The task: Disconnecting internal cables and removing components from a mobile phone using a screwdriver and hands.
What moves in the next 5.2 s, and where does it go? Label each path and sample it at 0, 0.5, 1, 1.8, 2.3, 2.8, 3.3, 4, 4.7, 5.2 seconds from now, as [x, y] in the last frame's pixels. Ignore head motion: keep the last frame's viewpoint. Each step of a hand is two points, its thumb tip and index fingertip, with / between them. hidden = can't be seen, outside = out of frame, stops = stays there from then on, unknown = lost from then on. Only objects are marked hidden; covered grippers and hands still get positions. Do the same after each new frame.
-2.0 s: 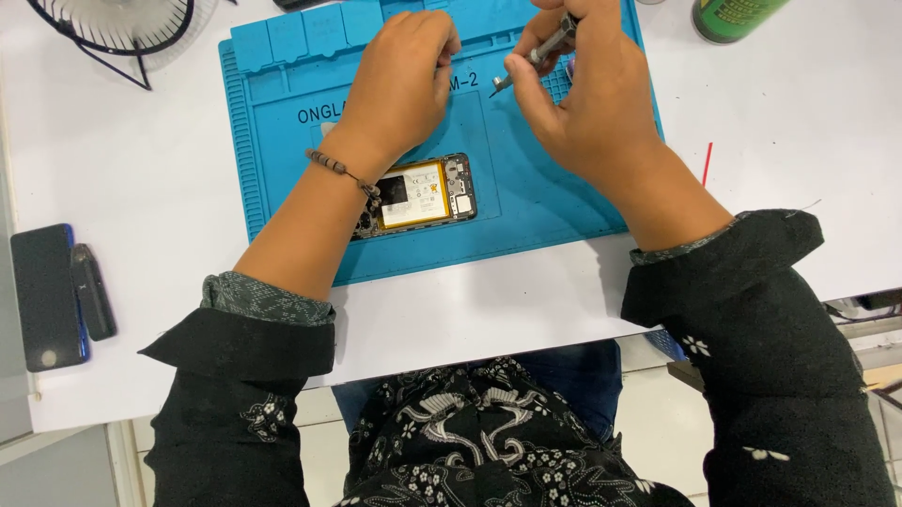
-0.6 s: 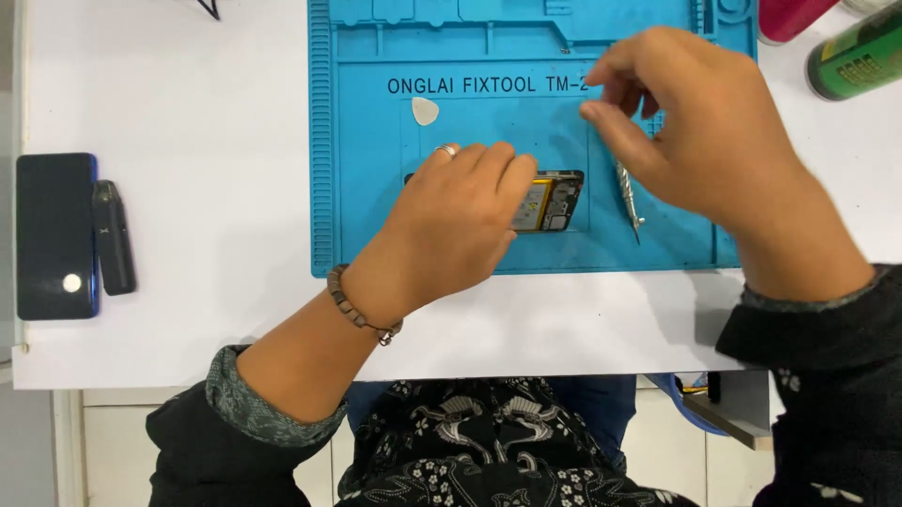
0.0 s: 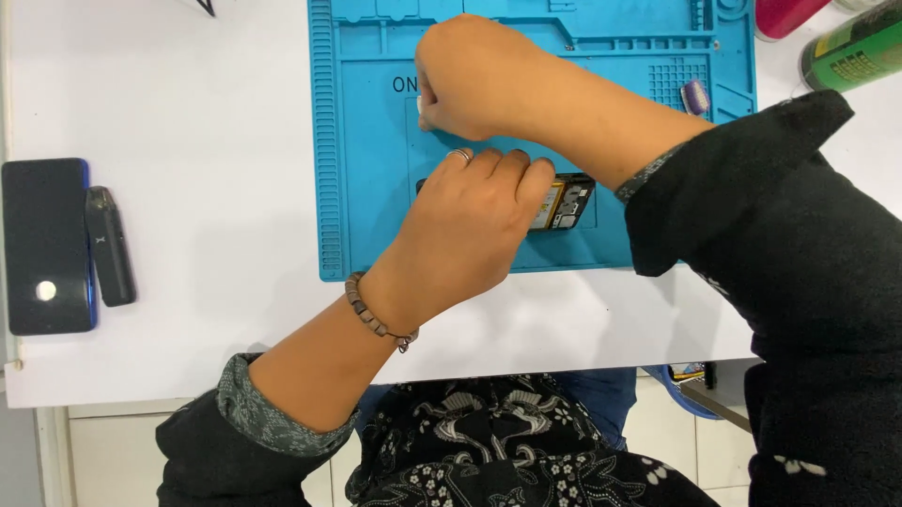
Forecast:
opened smartphone with exposed battery: [524, 203] [532, 200] [513, 196] [520, 184] [522, 187] stops
gray opening pick: [421, 108] [418, 106] [606, 120] [619, 148] [615, 157] [612, 160] [608, 163] [596, 165] stops
black phone speaker module: [572, 203] [576, 202] [570, 196] [581, 171] [581, 171] [583, 171] [582, 168] [575, 166] stops
left hand: [497, 191]/[522, 193] [489, 192]/[518, 199] [528, 234]/[537, 153] [542, 201]/[565, 121] [539, 201]/[570, 127] [543, 203]/[570, 127] [542, 203]/[568, 123] [530, 199]/[561, 125] [534, 203]/[562, 123] [538, 216]/[560, 125]
right hand: [426, 112]/[454, 126] [423, 118]/[445, 110] [606, 116]/[603, 109] [619, 154]/[623, 125] [615, 157]/[631, 148] [618, 156]/[634, 149] [611, 159]/[628, 153] [599, 162]/[616, 163] stops

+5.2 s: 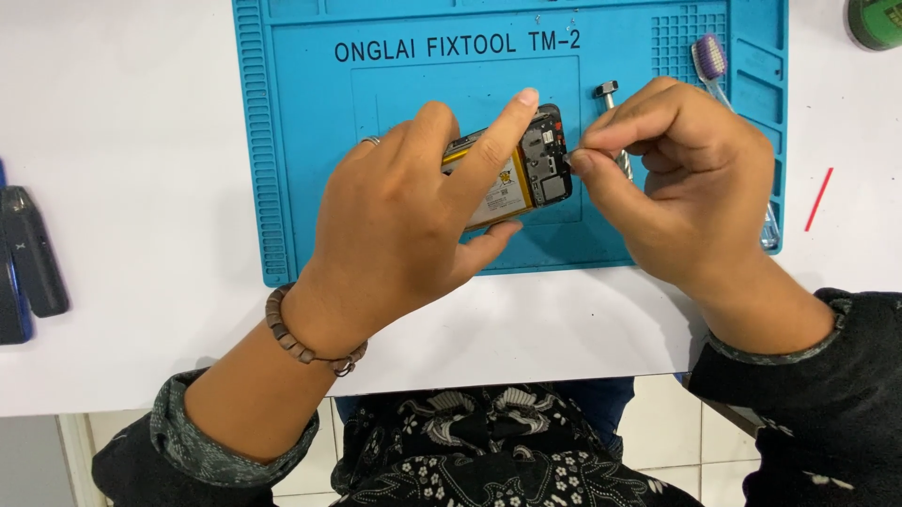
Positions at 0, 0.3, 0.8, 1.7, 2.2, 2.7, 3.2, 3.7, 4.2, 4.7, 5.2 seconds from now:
opened smartphone with exposed battery: [492, 180] [489, 182] [485, 181] [465, 149] [498, 177] [506, 207] [519, 226] stops
gray opening pick: [572, 156] [568, 157] [566, 149] [603, 125] [592, 134] [577, 153] [523, 191] [518, 188] [512, 189] [511, 188] [518, 189]
black phone speaker module: [545, 161] [543, 161] [537, 160] [517, 102] [531, 112] [520, 133] [538, 149] stops
left hand: [511, 210]/[525, 103] [503, 200]/[524, 105] [499, 195]/[524, 104] [532, 196]/[458, 57] [521, 180]/[495, 92] [504, 175]/[506, 111] [504, 190]/[519, 103] [505, 190]/[509, 88] [499, 192]/[516, 91] [499, 187]/[521, 104] [504, 185]/[521, 99]
right hand: [578, 148]/[597, 145] [573, 141]/[590, 160] [567, 146]/[582, 143] [597, 140]/[614, 122] [584, 147]/[597, 135] [592, 143]/[603, 154] [541, 180]/[548, 200] [529, 191]/[544, 206] [525, 194]/[537, 202] [519, 200]/[537, 205] [529, 199]/[543, 203]

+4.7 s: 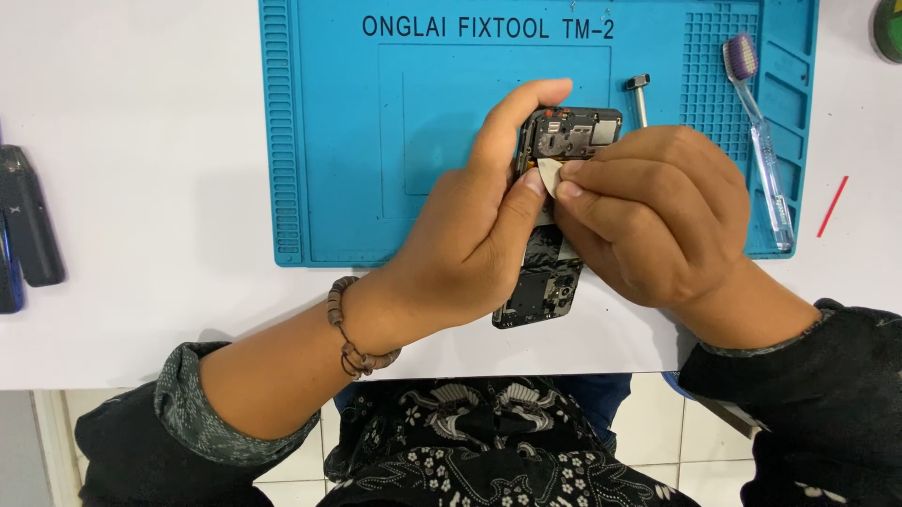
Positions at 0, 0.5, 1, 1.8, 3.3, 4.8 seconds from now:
opened smartphone with exposed battery: [550, 218] [551, 219] [548, 213] [541, 194] [516, 198] [504, 151]
gray opening pick: [550, 173] [557, 175] [569, 170] [689, 36] [695, 20] [677, 75]
black phone speaker module: [575, 135] [579, 137] [570, 135] [674, 31] [670, 20] [677, 20]
left hand: [536, 172]/[563, 88] [541, 171]/[563, 83] [548, 166]/[562, 82] [544, 163]/[535, 111] [539, 176]/[568, 105] [516, 192]/[530, 77]
right hand: [558, 186]/[574, 192] [568, 185]/[581, 191] [585, 165]/[599, 174] [693, 32]/[724, 36] [707, 10]/[721, 20] [603, 140]/[587, 113]

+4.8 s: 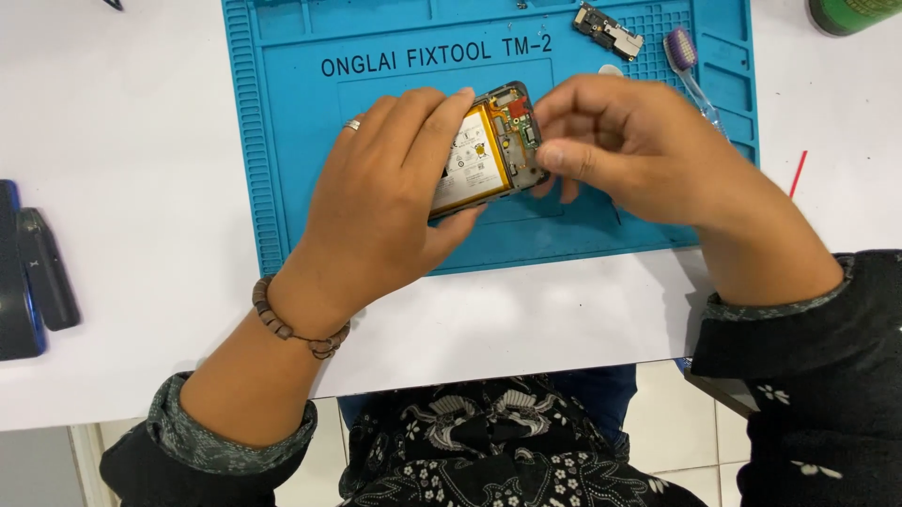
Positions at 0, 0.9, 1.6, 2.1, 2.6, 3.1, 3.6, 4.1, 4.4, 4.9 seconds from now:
opened smartphone with exposed battery: [454, 163] [507, 181] [516, 179] [510, 183] [498, 185] [499, 182] [498, 191] [504, 191] stops
silver precision screwdriver: [615, 210] [667, 91] [656, 56] [642, 55] [583, 63] [643, 162] hidden hidden hidden hidden
left hand: [475, 201]/[463, 95] [521, 231]/[523, 137] [541, 228]/[539, 123] [535, 236]/[536, 122] [495, 201]/[497, 146] [508, 217]/[497, 123] [506, 221]/[488, 162] [493, 176]/[494, 169] stops
right hand: [543, 144]/[529, 120] outside/[712, 39] [681, 16]/outside [676, 18]/outside [601, 81]/[563, 42] [673, 161]/[656, 148] [523, 168]/[530, 155] [524, 171]/[532, 175] [524, 164]/[534, 181] [524, 168]/[527, 179]

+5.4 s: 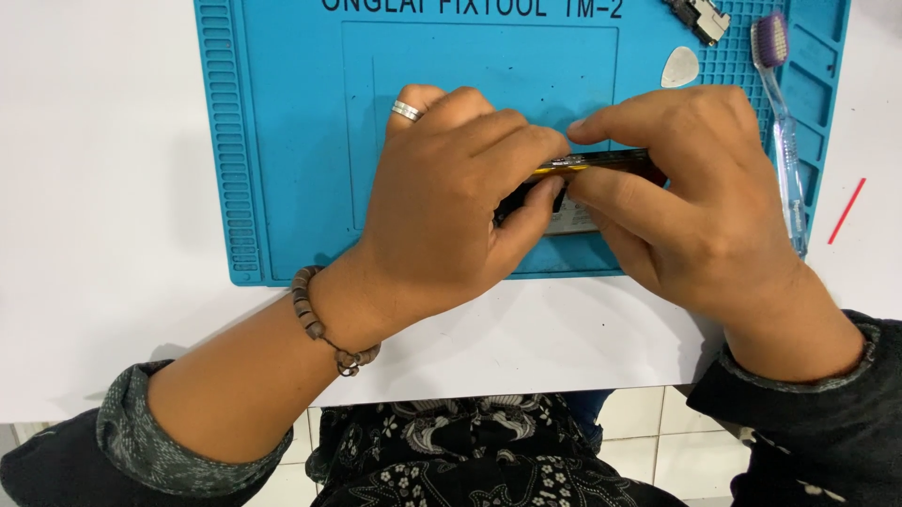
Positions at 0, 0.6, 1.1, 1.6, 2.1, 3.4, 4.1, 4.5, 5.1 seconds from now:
right hand: [596, 166]/[584, 184] [603, 159]/[576, 182] [597, 160]/[575, 178] [597, 161]/[572, 175] [598, 156]/[576, 175] [583, 168]/[573, 177] [565, 169]/[582, 163] [570, 167]/[576, 167] [577, 166]/[577, 177]

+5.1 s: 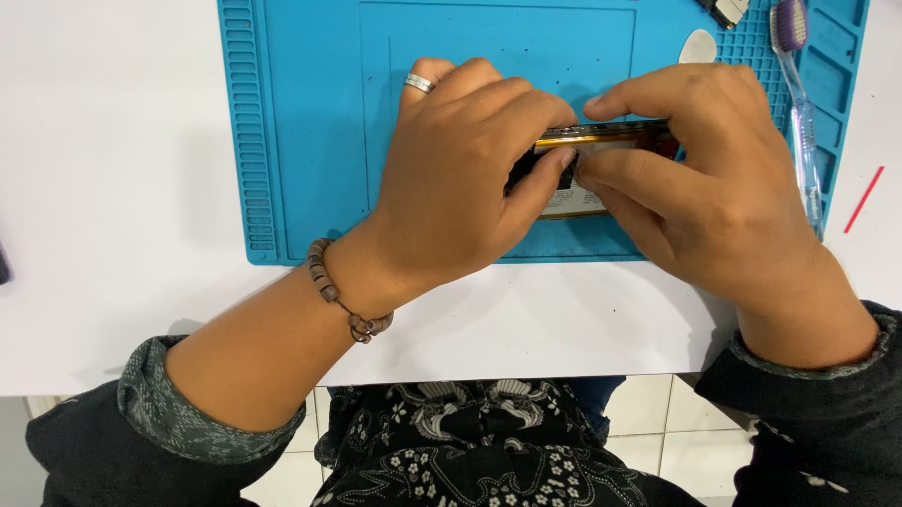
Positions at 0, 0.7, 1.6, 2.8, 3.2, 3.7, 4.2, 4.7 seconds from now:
opened smartphone with exposed battery: [571, 169] [570, 169] [570, 170] [569, 169] [565, 171] [565, 181] [544, 176] [546, 178]
left hand: [568, 144]/[563, 142] [568, 143]/[560, 141] [570, 145]/[561, 143] [574, 155]/[562, 137] [571, 148]/[566, 132] [566, 154]/[560, 139] [550, 154]/[544, 130] [556, 158]/[550, 134]
right hand: [592, 153]/[591, 164] [593, 154]/[592, 171] [588, 157]/[590, 174] [574, 172]/[591, 187] [565, 177]/[602, 159] [620, 160]/[623, 181] [600, 169]/[592, 178] [591, 176]/[585, 185]

